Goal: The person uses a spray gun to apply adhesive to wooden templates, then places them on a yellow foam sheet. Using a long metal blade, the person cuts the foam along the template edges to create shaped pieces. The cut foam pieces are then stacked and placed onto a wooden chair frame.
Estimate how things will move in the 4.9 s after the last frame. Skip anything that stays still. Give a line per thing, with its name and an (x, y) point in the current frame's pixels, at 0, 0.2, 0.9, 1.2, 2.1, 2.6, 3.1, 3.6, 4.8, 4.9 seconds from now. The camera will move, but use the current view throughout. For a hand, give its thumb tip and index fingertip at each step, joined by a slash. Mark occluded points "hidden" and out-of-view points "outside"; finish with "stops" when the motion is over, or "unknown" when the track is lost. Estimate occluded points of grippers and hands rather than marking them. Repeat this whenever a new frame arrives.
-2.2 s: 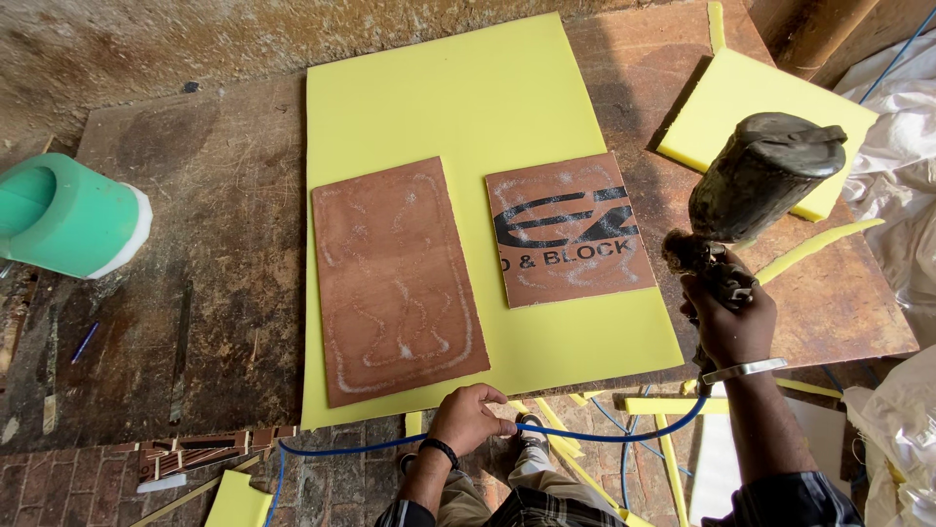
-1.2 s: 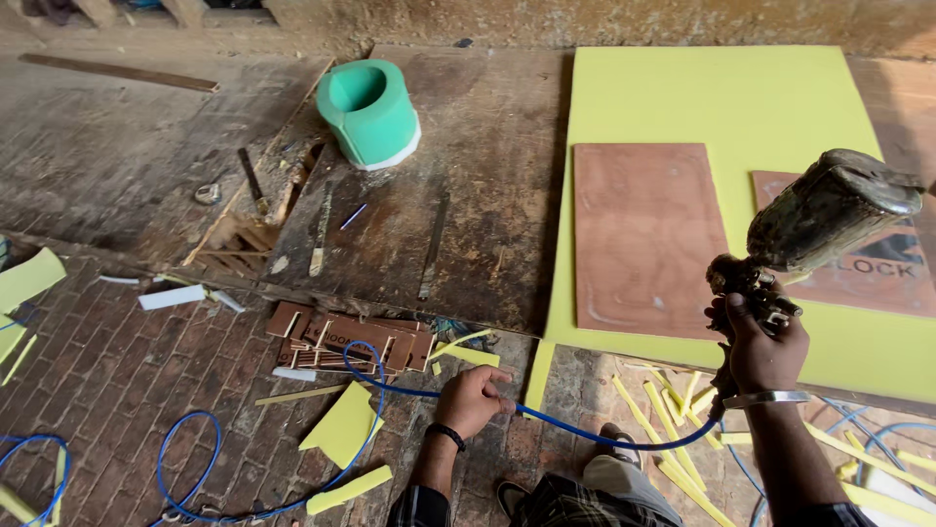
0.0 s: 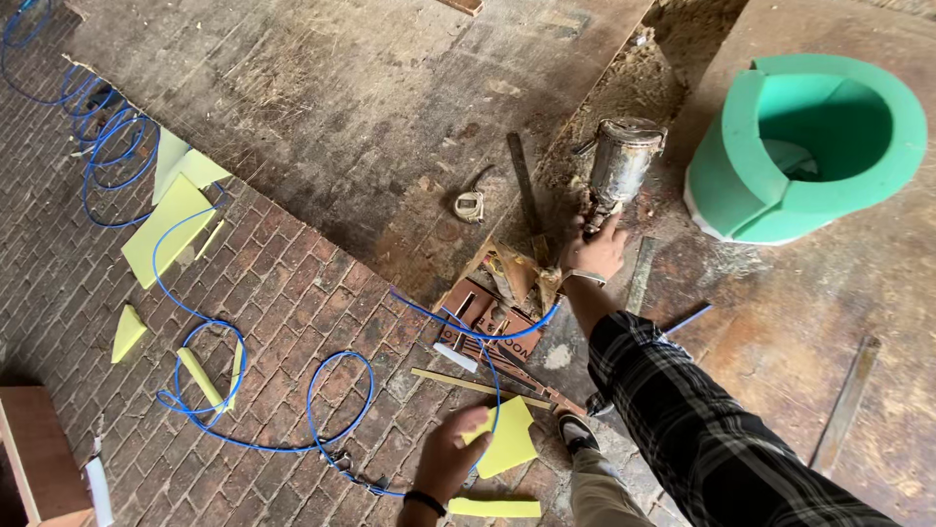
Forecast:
metal spray gun: (619, 173) (619, 189) (654, 188) stops
blue air hose: (490, 366) (433, 321) (478, 354) stops
left hand: (490, 438)/(485, 411) (493, 438)/(488, 416) (712, 505)/(708, 484) outside outside outside unknown
right hand: (578, 221)/(624, 210) (583, 230)/(619, 232) outside outside outside outside outside outside outside outside

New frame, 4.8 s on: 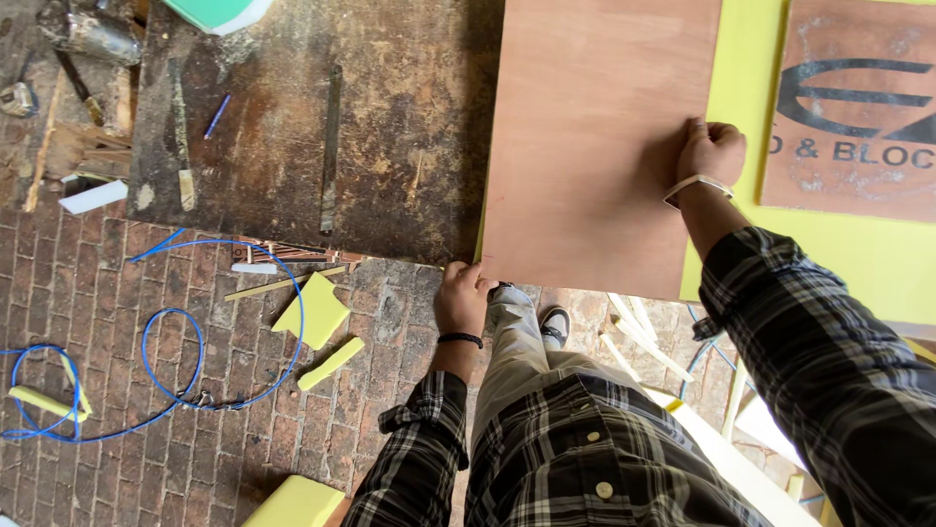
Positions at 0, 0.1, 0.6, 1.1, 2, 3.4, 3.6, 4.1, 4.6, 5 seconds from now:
large rectangular plywood template: (600, 132) (597, 138) (594, 138) (594, 146) (634, 131) stops
small square printed plywood template: (863, 105) (863, 105) (863, 105) (863, 105) (863, 105) (900, 99) (927, 131) outside outside outside
left hand: (491, 282)/(477, 267) (491, 283)/(477, 269) (486, 287)/(473, 277) (497, 242)/(474, 208) (611, 153)/(614, 78) (844, 287)/(836, 272) outside outside outside outside
right hand: (695, 117)/(700, 135) (696, 121)/(699, 139) (692, 132)/(696, 142) (695, 127)/(720, 123) (682, 164)/(682, 129) outside outside outside outside/(927, 212) (868, 163)/(850, 176)

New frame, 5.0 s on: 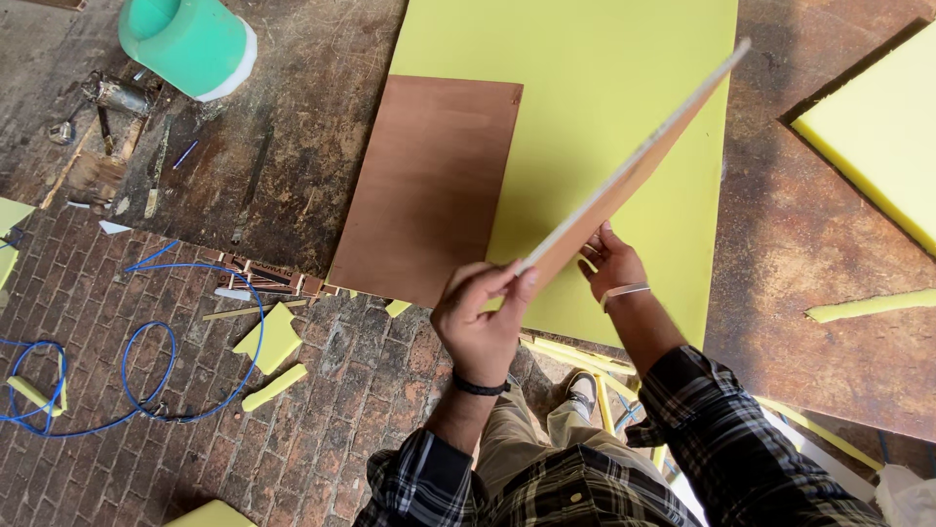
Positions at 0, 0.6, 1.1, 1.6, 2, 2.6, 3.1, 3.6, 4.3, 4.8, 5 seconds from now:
small square printed plywood template: (622, 183) (575, 231) (574, 229) (572, 231) (575, 238) (603, 228) stops
long metal blade: (254, 176) (254, 176) (254, 176) (254, 176) (254, 176) (254, 176) (254, 176) (277, 154) (431, 14) (413, 29) (401, 21)
left hand: (529, 273)/(513, 263) (486, 298)/(481, 301) (486, 295)/(476, 299) (487, 297)/(469, 299) (561, 305)/(535, 249) (519, 282)/(517, 269) (321, 215)/(311, 208) (289, 213)/(280, 202) (476, 101)/(458, 81) (482, 106)/(452, 76) (479, 107)/(450, 78)
right hand: (608, 220)/(598, 229) (647, 224)/(656, 228) (640, 226)/(654, 233) (632, 228)/(652, 233) (638, 235)/(674, 230) (527, 257)/(519, 219) (515, 212)/(534, 193) (389, 191)/(400, 183) (486, 94)/(493, 75) (485, 63)/(459, 52) (472, 59)/(441, 48)

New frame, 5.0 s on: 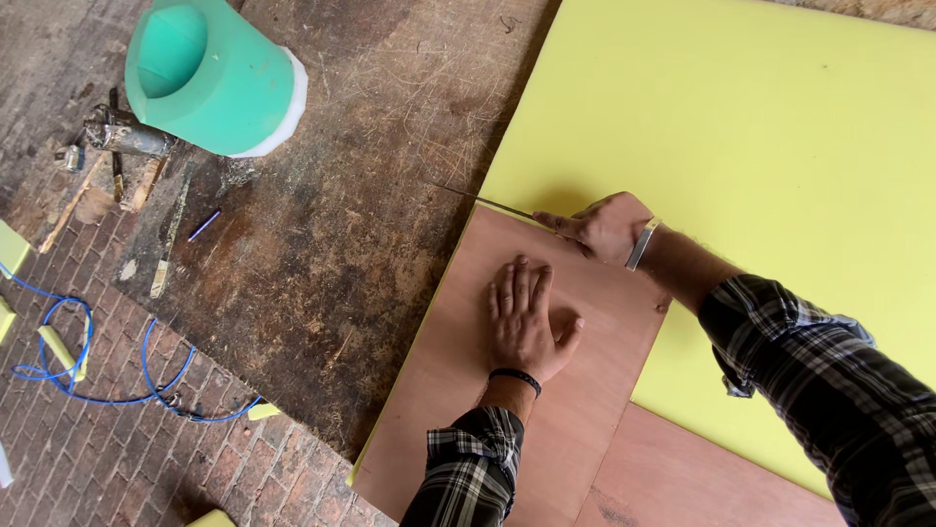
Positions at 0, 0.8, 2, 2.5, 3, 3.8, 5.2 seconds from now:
large rectangular plywood template: (512, 373) (512, 373) (512, 373) (512, 373) (512, 373) (515, 391) (394, 341)
long metal blade: (490, 203) (689, 291) (640, 404) (646, 388) (631, 417) outside (376, 513)
left hand: (576, 321)/(542, 264) (557, 313)/(534, 260) (581, 309)/(552, 257) (583, 309)/(555, 256) (589, 304)/(562, 248) (451, 376)/(412, 312) (345, 350)/(304, 307)
right hand: (581, 239)/(540, 212) (752, 328)/(703, 296) (618, 445)/(642, 420) (614, 433)/(639, 403) (607, 448)/(633, 416) outside (420, 516)/(443, 510)

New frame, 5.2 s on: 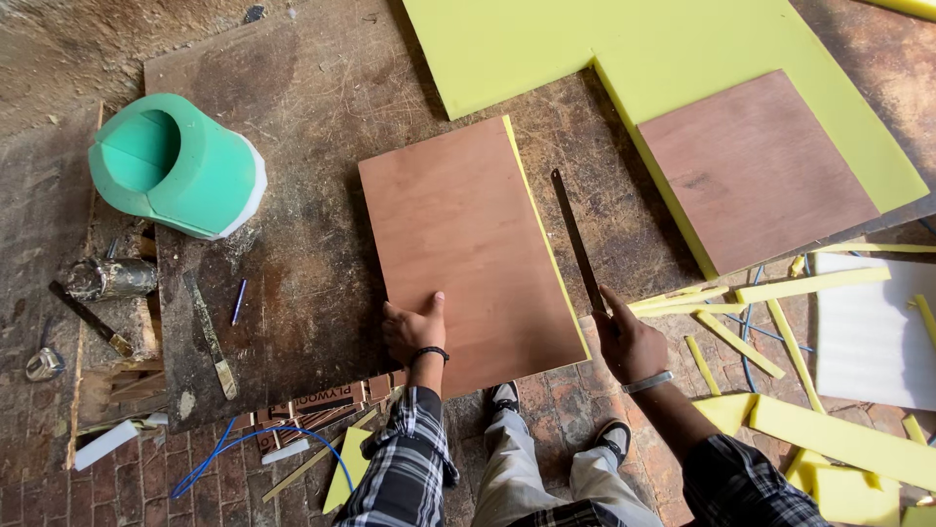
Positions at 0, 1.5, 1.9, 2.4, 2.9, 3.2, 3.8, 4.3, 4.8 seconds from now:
large rectangular plywood template: (471, 252) (485, 243) (485, 243) (473, 263) (489, 275) (462, 264) hidden hidden hidden
long metal blade: (578, 246) (578, 292) (599, 370) (630, 355) (636, 279) (858, 406) (808, 367) (864, 333) (911, 243)
rectangular yellow foam piece: hidden hidden hidden hidden hidden hidden (755, 143) (751, 155) (787, 170)
long yellow foam strip: (544, 234) (528, 224) (528, 224) (528, 224) (577, 238) (734, 325) hidden hidden hidden
left hand: (438, 301)/(378, 309) (562, 295)/(516, 216) (552, 293)/(510, 214) (533, 311)/(507, 271) (445, 343)/(402, 325) (410, 296)/(410, 297) (661, 223)/(705, 160) (783, 251)/(807, 198) (816, 230)/(836, 173)
right hand: (596, 318)/(605, 289) (599, 349)/(590, 313) (611, 408)/(608, 379) (664, 443)/(672, 417) (642, 348)/(647, 364) (784, 441)/(804, 461) (737, 427)/(738, 414) (813, 398)/(794, 390) (845, 306)/(825, 303)

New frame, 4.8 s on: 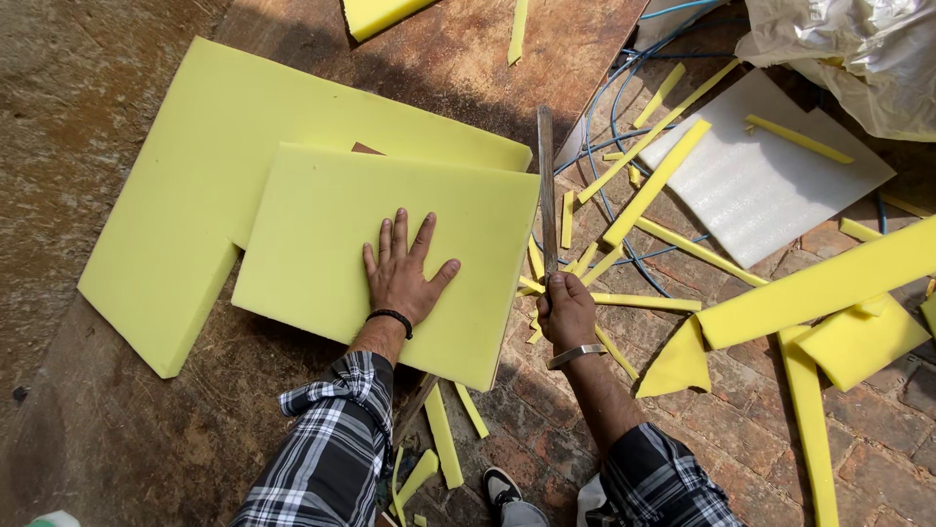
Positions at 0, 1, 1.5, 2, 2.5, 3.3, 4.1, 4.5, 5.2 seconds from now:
long metal blade: (547, 190) (499, 345) (488, 422) (634, 350) (517, 249) (477, 233) (456, 289) (448, 334) (425, 379)
rectangular yellow foam piece: (388, 256) (383, 251) (389, 259) (380, 335) (373, 339) (376, 323) (374, 279) stops
short yellow foam strip: hidden (512, 260) (512, 260) (516, 241) (542, 241) stops
left hand: (457, 264)/(430, 216) (460, 258)/(432, 210) (462, 259)/(432, 215) (437, 262)/(383, 252) (455, 274)/(419, 227) (457, 268)/(422, 222) (413, 304)/(397, 261) (415, 281)/(397, 243) (419, 278)/(400, 243)
right hand: (560, 271)/(546, 281) (502, 414)/(494, 428) (490, 476)/(477, 486) (579, 448)/(566, 456) (532, 338)/(520, 346) (480, 317)/(472, 338) (466, 390)/(461, 408) (451, 429)/(442, 448) (438, 494)/(428, 512)

